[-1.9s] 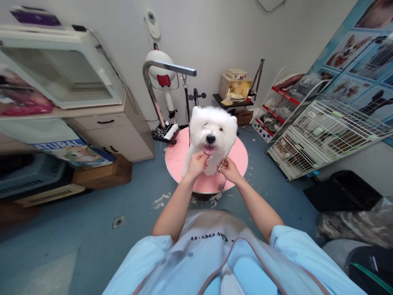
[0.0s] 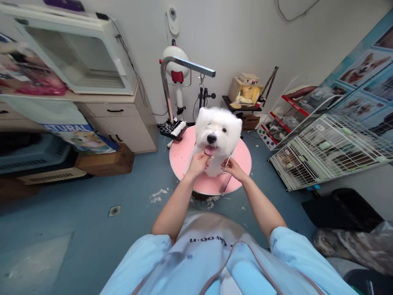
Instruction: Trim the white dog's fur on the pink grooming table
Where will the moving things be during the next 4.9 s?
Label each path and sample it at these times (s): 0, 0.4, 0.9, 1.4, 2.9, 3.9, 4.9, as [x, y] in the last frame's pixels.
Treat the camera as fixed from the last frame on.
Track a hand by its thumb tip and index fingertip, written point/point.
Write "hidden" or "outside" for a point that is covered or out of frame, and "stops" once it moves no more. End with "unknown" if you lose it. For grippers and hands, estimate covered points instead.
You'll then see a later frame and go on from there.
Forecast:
silver grooming scissors: [229, 159] [233, 152] [232, 153] [227, 158] [217, 160] [222, 159] [227, 157]
right hand: [222, 170]/[225, 163] [227, 166]/[230, 159] [226, 167]/[228, 160] [222, 170]/[224, 163] [207, 169]/[213, 164] [213, 171]/[217, 164] [219, 169]/[222, 162]

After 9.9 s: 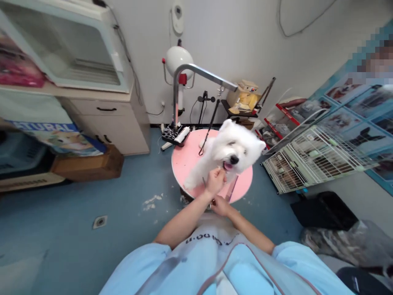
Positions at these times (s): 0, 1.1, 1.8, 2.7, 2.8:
silver grooming scissors: hidden [263, 185] [208, 132] [224, 141] [228, 135]
fluffy white dog: [226, 154] [225, 151] [220, 158] [218, 159] [216, 158]
left hand: [224, 170]/[224, 179] [223, 171]/[224, 180] [233, 183]/[236, 183] [230, 192]/[231, 194] [214, 168]/[215, 170]

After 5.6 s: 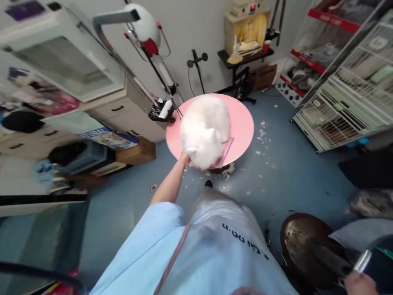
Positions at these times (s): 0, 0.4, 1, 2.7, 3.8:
silver grooming scissors: hidden [235, 189] [209, 153] [206, 180] [183, 183]

